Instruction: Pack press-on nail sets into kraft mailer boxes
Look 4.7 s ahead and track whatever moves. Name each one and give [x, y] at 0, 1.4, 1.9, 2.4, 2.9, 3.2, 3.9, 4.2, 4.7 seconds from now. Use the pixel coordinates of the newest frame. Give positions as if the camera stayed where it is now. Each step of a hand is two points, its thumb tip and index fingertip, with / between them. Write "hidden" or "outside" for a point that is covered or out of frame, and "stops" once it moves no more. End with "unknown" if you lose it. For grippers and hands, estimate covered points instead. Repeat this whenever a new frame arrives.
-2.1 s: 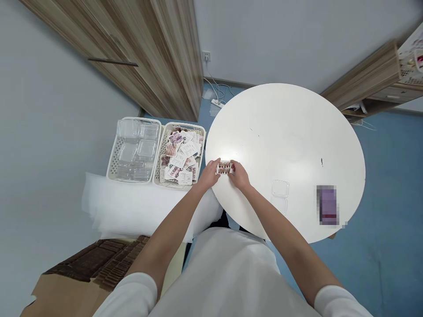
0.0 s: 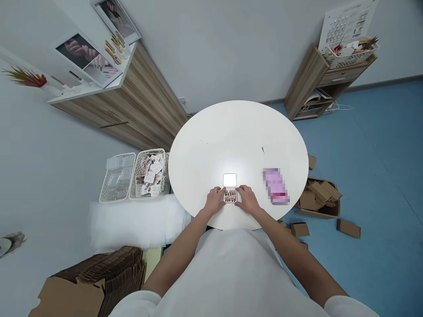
card of brown press-on nails: [230, 195] [231, 197] [235, 198] [236, 200] [239, 202] [237, 201] [240, 199] stops
clear hinged plastic case: [230, 188] [231, 191] [235, 192] [236, 193] [238, 194] [236, 198] [241, 200] stops
left hand: [224, 204]/[226, 189] [225, 203]/[224, 195] [227, 203]/[226, 195] [229, 206]/[228, 200] [230, 208]/[230, 202] [229, 206]/[228, 200] [234, 205]/[233, 202] stops
right hand: [236, 204]/[235, 190] [239, 198]/[236, 191] [244, 197]/[243, 188] [247, 186]/[243, 180] [248, 183]/[244, 180] [248, 192]/[243, 188] [251, 199]/[246, 185] [251, 201]/[248, 190] [250, 201]/[248, 195]

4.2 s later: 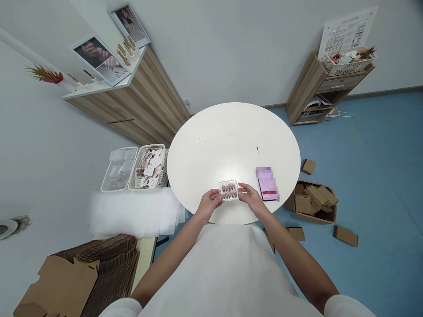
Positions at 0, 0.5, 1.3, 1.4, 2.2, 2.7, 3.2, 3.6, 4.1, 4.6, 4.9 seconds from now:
card of brown press-on nails: [229, 191] [231, 191] [231, 190] [229, 190] [210, 187] [184, 183] [176, 175] [175, 173] stops
clear hinged plastic case: [229, 190] [231, 191] [231, 189] [229, 189] [210, 185] [184, 182] [176, 174] [175, 173] stops
left hand: [223, 196]/[221, 193] [225, 196]/[223, 192] [228, 203]/[221, 178] [226, 204]/[222, 180] [205, 197]/[204, 184] [178, 191]/[180, 180] [169, 180]/[169, 170] [170, 180]/[169, 170] [171, 179]/[169, 169] [171, 180]/[168, 168] [169, 181]/[163, 169]
right hand: [239, 194]/[239, 185] [238, 194]/[238, 189] [238, 191]/[238, 187] [237, 192]/[238, 187] [216, 198]/[216, 184] [189, 190]/[187, 182] [180, 181]/[178, 173] [179, 178]/[177, 170] [179, 176]/[177, 168] [178, 177]/[177, 167] [180, 179]/[181, 167]

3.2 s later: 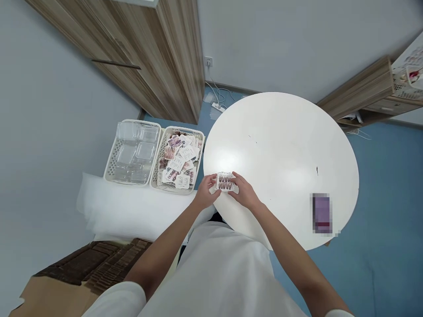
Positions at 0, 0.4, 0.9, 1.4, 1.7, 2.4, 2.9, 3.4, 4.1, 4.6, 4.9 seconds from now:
card of brown press-on nails: [225, 183] [218, 176] [217, 172] stops
clear hinged plastic case: [225, 182] [218, 176] [217, 172] stops
left hand: [220, 190]/[218, 176] [213, 186]/[211, 170] [212, 183]/[209, 168] [212, 184]/[207, 167] [212, 187]/[205, 169] [230, 233]/[226, 218] [211, 278]/[200, 258] [179, 253]/[168, 240] [174, 231]/[161, 219] [171, 231]/[146, 223] [166, 229]/[143, 226]
right hand: [231, 193]/[229, 181] [222, 184]/[221, 173] [221, 180]/[218, 169] [220, 181]/[219, 168] [227, 187]/[228, 172] [251, 223]/[245, 215] [241, 240]/[234, 233] [202, 240]/[196, 229] [171, 213]/[169, 197] [160, 210]/[164, 209] [154, 212]/[159, 205]

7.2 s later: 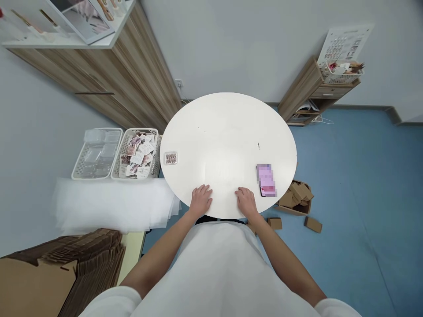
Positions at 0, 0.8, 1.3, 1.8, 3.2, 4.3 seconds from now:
card of brown press-on nails: [171, 158] [171, 158] [171, 158] [172, 160] [226, 189] [225, 190]
clear hinged plastic case: [171, 158] [171, 158] [171, 158] [171, 159] [226, 189] [225, 189]
left hand: [210, 198]/[213, 192] [210, 200]/[213, 192] [175, 171]/[167, 161] [168, 169]/[164, 160] [215, 197]/[220, 190] [217, 201]/[217, 203]
right hand: [242, 197]/[235, 194] [240, 197]/[234, 194] [199, 176]/[196, 169] [174, 169]/[177, 158] [236, 202]/[233, 191] [234, 199]/[234, 201]

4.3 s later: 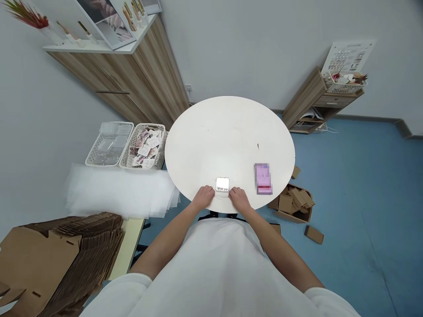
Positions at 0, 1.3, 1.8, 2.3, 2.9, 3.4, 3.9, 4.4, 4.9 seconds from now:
left hand: [214, 195]/[214, 198] [214, 198]/[216, 196] [214, 196]/[218, 196] [214, 197]/[218, 194] [212, 204]/[217, 199] [215, 193]/[216, 192] [213, 182]/[214, 182] [210, 177]/[210, 171] [214, 195]/[221, 186]
right hand: [231, 195]/[230, 197] [227, 191]/[230, 190] [228, 195]/[229, 190] [223, 198]/[221, 192] [218, 205]/[219, 199] [220, 194]/[221, 192] [224, 185]/[226, 183] [227, 181]/[229, 177] [236, 198]/[240, 196]

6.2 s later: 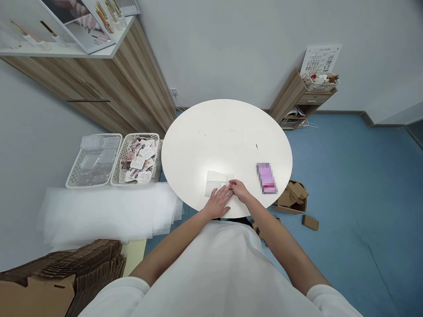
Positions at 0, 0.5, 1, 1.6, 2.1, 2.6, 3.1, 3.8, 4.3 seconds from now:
left hand: [228, 207]/[232, 192] [223, 208]/[228, 195] [217, 195]/[205, 192] [218, 188]/[214, 184] [226, 195]/[229, 187] [227, 204]/[230, 191] [226, 199]/[229, 186] [221, 199]/[225, 191] [221, 184]/[217, 180]
right hand: [231, 188]/[228, 183] [233, 197]/[230, 185] [231, 196]/[227, 183] [230, 195]/[227, 183] [230, 194]/[228, 182] [230, 186]/[230, 184] [228, 194]/[227, 188] [226, 200]/[225, 193] [227, 181]/[229, 176]

